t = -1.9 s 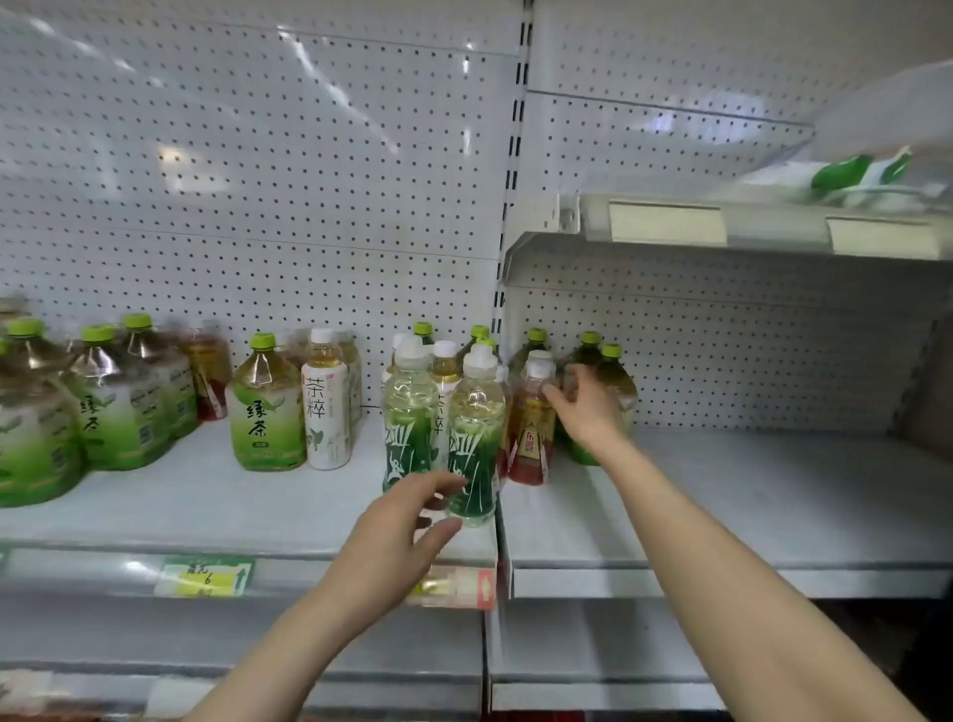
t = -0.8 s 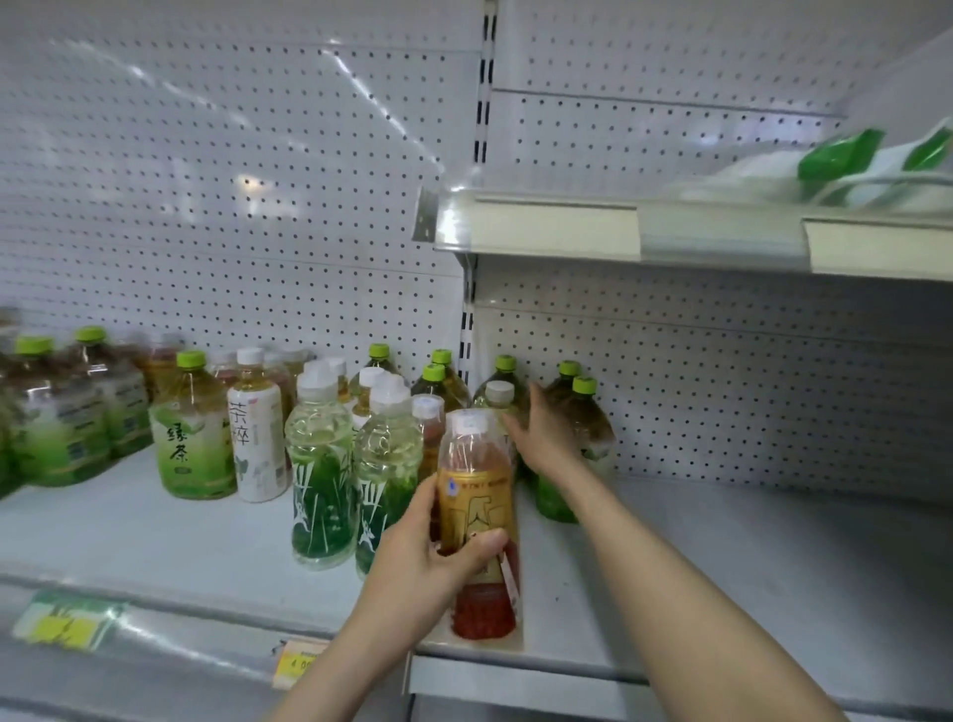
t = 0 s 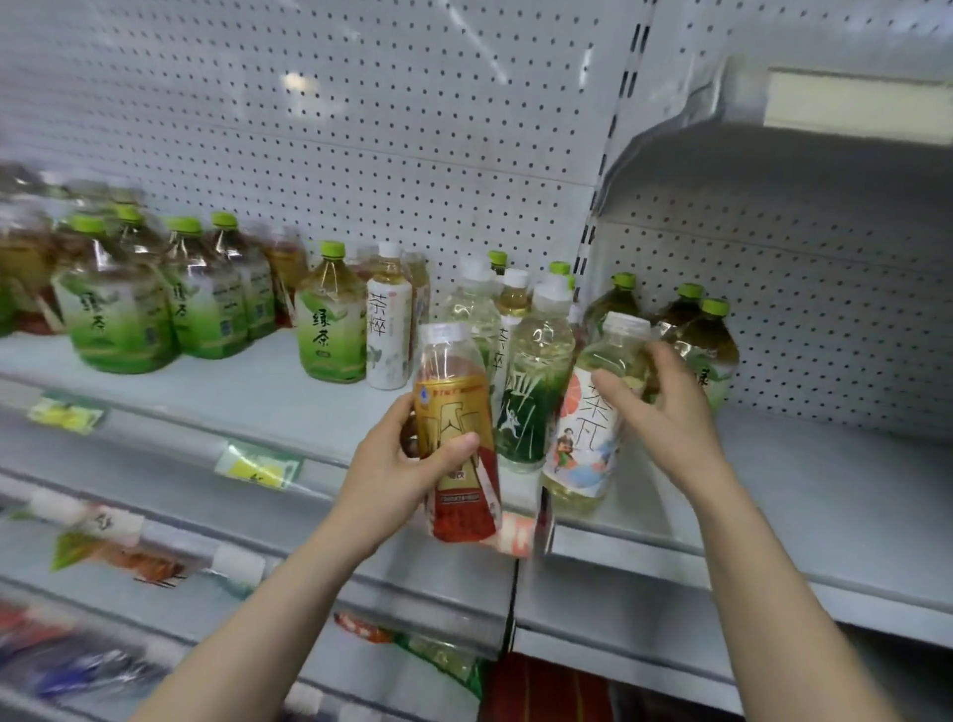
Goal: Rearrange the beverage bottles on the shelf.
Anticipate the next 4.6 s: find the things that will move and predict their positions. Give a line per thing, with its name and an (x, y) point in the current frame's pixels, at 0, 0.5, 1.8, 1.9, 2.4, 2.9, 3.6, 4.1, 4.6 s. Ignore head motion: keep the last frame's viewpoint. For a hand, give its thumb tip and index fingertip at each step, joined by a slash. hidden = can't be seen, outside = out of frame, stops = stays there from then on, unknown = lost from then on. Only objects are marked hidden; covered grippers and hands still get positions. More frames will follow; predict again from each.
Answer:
amber drink bottle with gold label: (454, 435) (224, 393) (141, 333) (145, 329) (203, 316) stops
pale yellow tea bottle with illustrated label: (596, 412) (372, 366) (382, 333) stops
large green tea bottle: (331, 316) (331, 316) (321, 316) (313, 318) (284, 328) (274, 333) (287, 330) (505, 422) (762, 452)
large green tea bottle: (112, 299) (112, 299) (112, 299) (112, 299) (112, 299) (124, 302) (122, 270) (351, 368) (549, 404)
left hand: (475, 443)/(456, 403) (206, 397)/(231, 366) (121, 330)/(143, 305) (141, 336)/(139, 298) (200, 336)/(179, 278) (95, 302)/(88, 262) (43, 273)/(92, 241) (290, 386)/(335, 323) (533, 426)/(531, 360)
right hand: (593, 372)/(625, 340) (354, 342)/(409, 303) (310, 247)/(344, 249) (302, 247)/(331, 254) (241, 273)/(294, 270) (216, 318)/(298, 279) (211, 303)/(326, 261) (439, 403)/(556, 346) (716, 436)/(833, 379)

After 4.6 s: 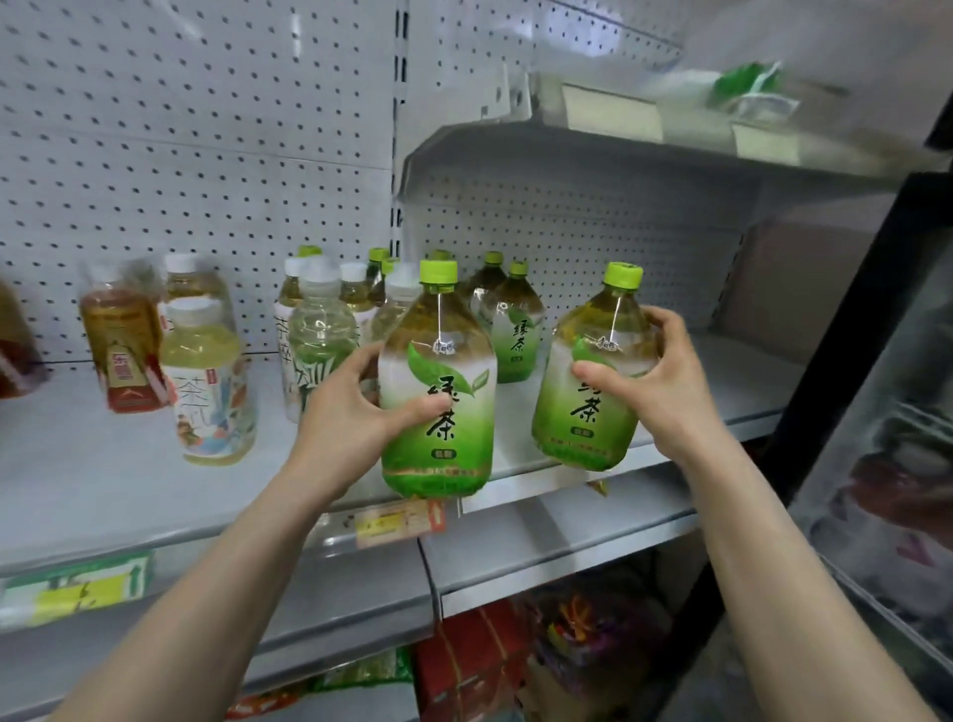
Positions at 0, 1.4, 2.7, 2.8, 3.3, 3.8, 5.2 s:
large green tea bottle: (597, 371) (460, 329) (460, 330) (460, 330) (460, 330) (460, 330) hidden
large green tea bottle: (438, 384) (447, 413) (538, 348) (548, 337) (548, 337) hidden hidden
green sports drink bottle: (395, 305) (395, 305) (417, 353) (423, 356) (382, 430) outside hidden
amber drink bottle with gold label: hidden (577, 296) (577, 296) (577, 296) (493, 344) (290, 547) outside
left hand: (450, 407)/(412, 349) (500, 414)/(415, 378) (435, 368)/(363, 339) (437, 370)/(367, 339) (391, 432)/(316, 419) (66, 712)/outside unknown
right hand: (575, 368)/(628, 307) (462, 314)/(479, 266) (544, 279)/(555, 265) (492, 297)/(497, 275) (402, 351)/(414, 323) (212, 487)/(234, 412) outside

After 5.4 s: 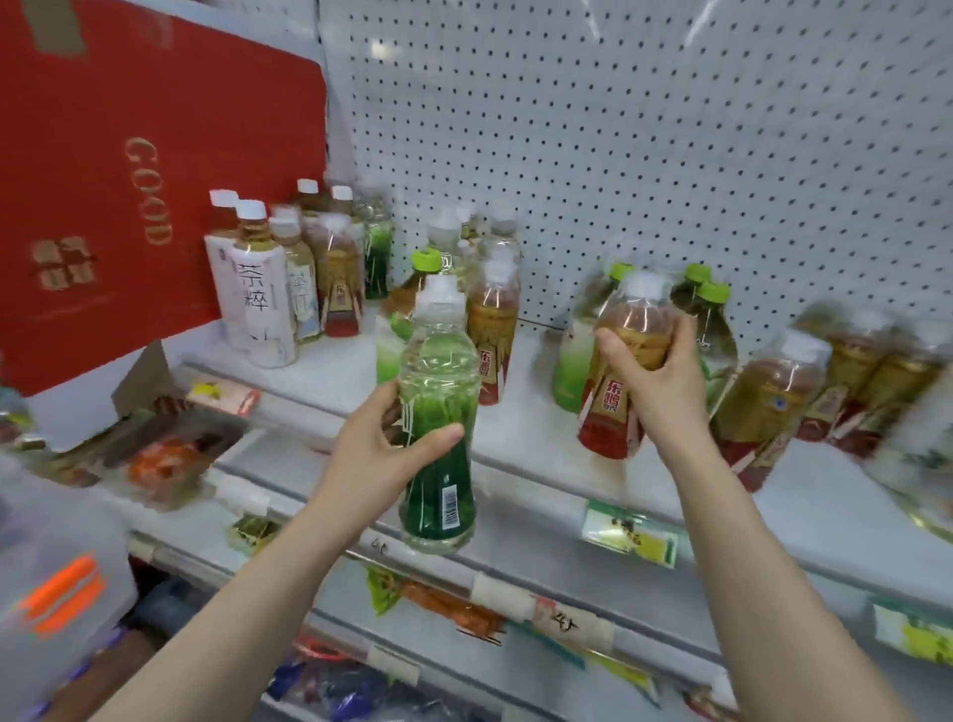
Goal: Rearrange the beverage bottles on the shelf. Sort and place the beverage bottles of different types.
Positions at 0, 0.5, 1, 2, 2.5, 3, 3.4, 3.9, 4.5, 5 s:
green sports drink bottle: (438, 417) (458, 381) (411, 368) (396, 251) (381, 250) (385, 243) stops
amber drink bottle with gold label: (625, 366) (570, 362) (567, 361) (567, 361) (567, 361) (567, 361) (567, 361) (567, 361) (567, 361) (575, 364)
amber drink bottle with gold label: (338, 277) (338, 277) (338, 277) (338, 277) (338, 277) (338, 277) (340, 284) (321, 307) (577, 425) (644, 396)
left hand: (463, 432)/(438, 385) (479, 391)/(456, 353) (437, 378)/(404, 323) (270, 228)/(259, 196) (269, 229)/(256, 195) (257, 231)/(249, 189) (253, 231)/(247, 189) (248, 241)/(235, 189) (481, 364)/(495, 299) (598, 378)/(562, 309)
right hand: (597, 333)/(643, 310) (554, 344)/(589, 325) (380, 257)/(410, 247) (375, 203)/(393, 183) (376, 210)/(373, 176) (324, 185)/(350, 168) (311, 218)/(349, 214) (277, 253)/(328, 236) (564, 350)/(638, 334) (639, 347)/(673, 317)

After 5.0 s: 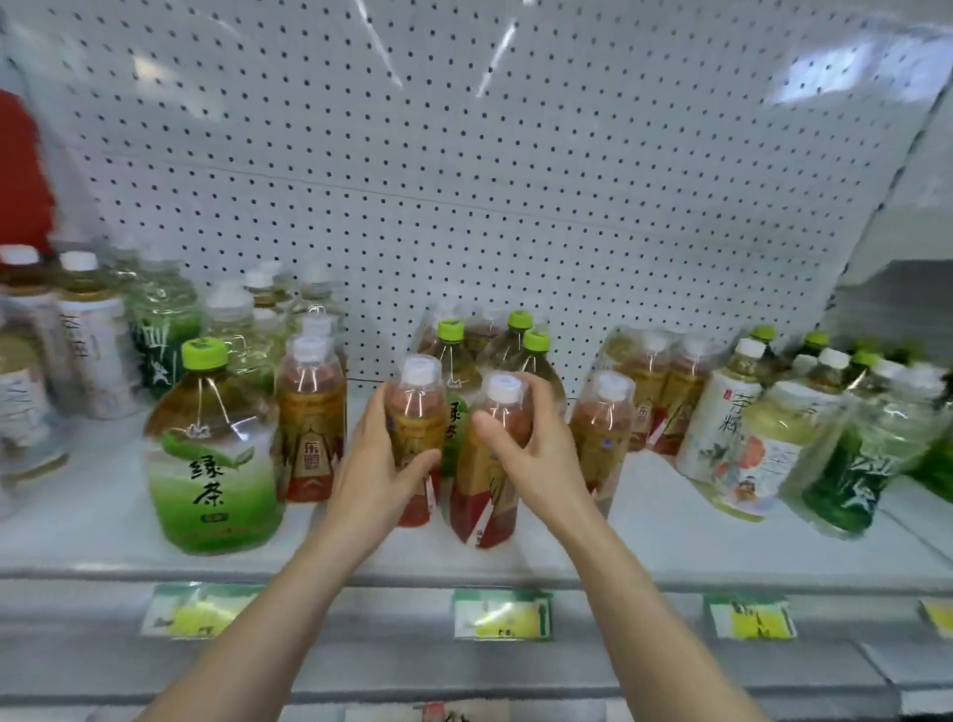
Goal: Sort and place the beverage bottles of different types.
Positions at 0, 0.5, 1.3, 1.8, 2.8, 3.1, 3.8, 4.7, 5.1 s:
amber drink bottle with gold label: (600, 439) (592, 454) (583, 396) stops
amber drink bottle with gold label: (490, 462) (480, 442) stops
large green tea bottle: (535, 372) (535, 372) (528, 410) (600, 464) (499, 506) (486, 515) (523, 528) outside outside
large green tea bottle: (511, 342) (511, 342) (511, 342) (511, 342) (509, 395) (530, 420) (658, 474) outside outside
left hand: (443, 451)/(392, 380) (432, 453)/(387, 381) (432, 455)/(386, 386) (618, 510)/(572, 415) (555, 543)/(463, 493) (532, 550)/(463, 503) (551, 573)/(510, 520) outside outside
right hand: (475, 416)/(502, 377) (571, 429)/(630, 392) (514, 351)/(527, 347) (617, 391)/(610, 385) (507, 328)/(521, 326) (525, 345)/(546, 331) (649, 433)/(693, 386) outside outside

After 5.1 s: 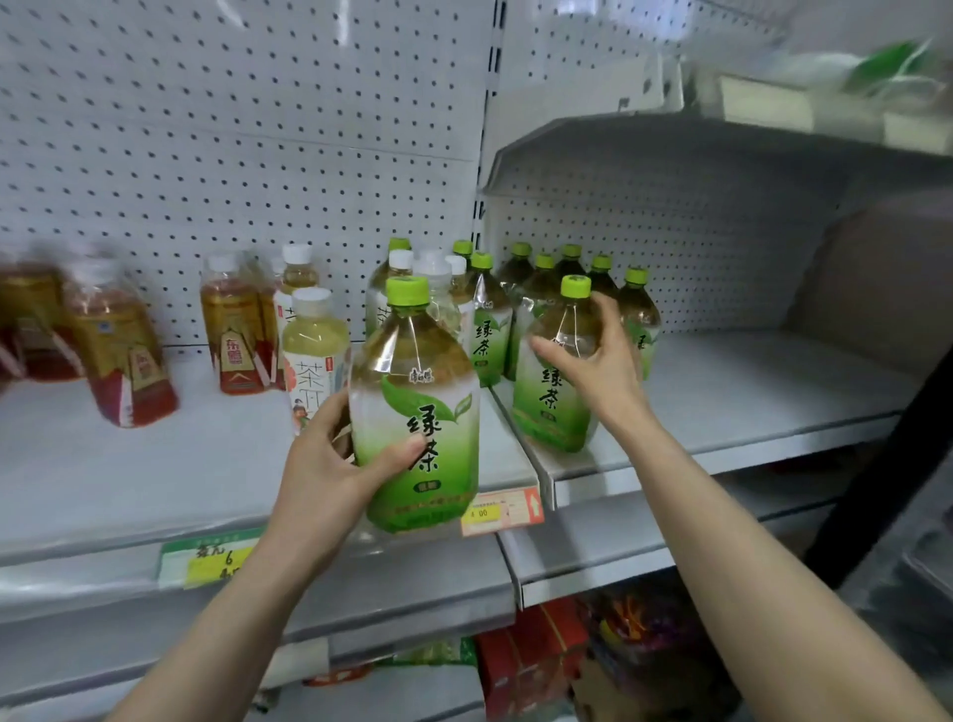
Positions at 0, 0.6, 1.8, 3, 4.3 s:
large green tea bottle: (415, 406) (455, 399) (519, 371) (512, 334) hidden
large green tea bottle: (560, 368) (557, 353) (602, 324) (602, 324) hidden
green sports drink bottle: (438, 290) (438, 290) (438, 344) (367, 366) hidden
slim white-label tea bottle: (457, 298) (457, 298) (457, 298) (427, 349) outside
left hand: (439, 451)/(393, 395) (493, 425)/(442, 388) (462, 362)/(416, 316) (389, 375)/(333, 350) outside
right hand: (532, 338)/(586, 290) (529, 335)/(581, 290) (514, 294)/(517, 298) (417, 285)/(430, 275) outside

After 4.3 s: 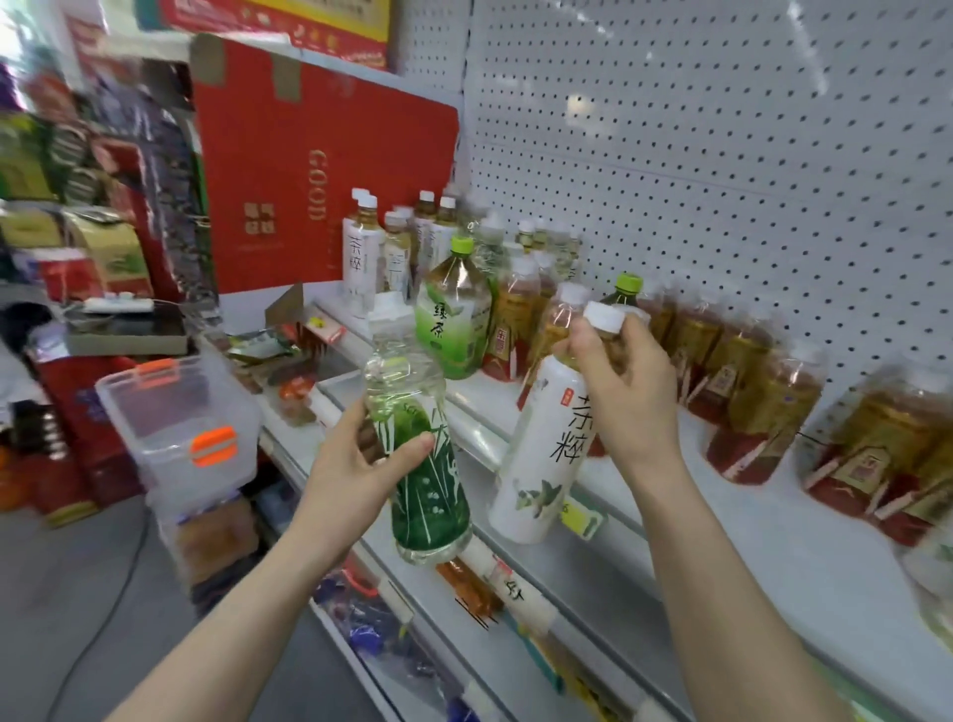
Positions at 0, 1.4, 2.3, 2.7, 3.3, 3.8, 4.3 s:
green sports drink bottle: (412, 432) (362, 253) (358, 254) (360, 228) (421, 238) (417, 215) (417, 215)
slim white-label tea bottle: (555, 427) (460, 294) (445, 304) stops
left hand: (432, 444)/(411, 394) (380, 271)/(393, 263) (372, 268)/(389, 251) (389, 256)/(392, 218) (367, 239)/(362, 206) (399, 246)/(405, 215) (507, 247)/(528, 236)
right hand: (576, 320)/(574, 332) (502, 255)/(517, 264) (476, 225)/(513, 214) (375, 192)/(421, 181) (441, 216)/(463, 207) (488, 207)/(505, 213) (479, 228)/(495, 219)

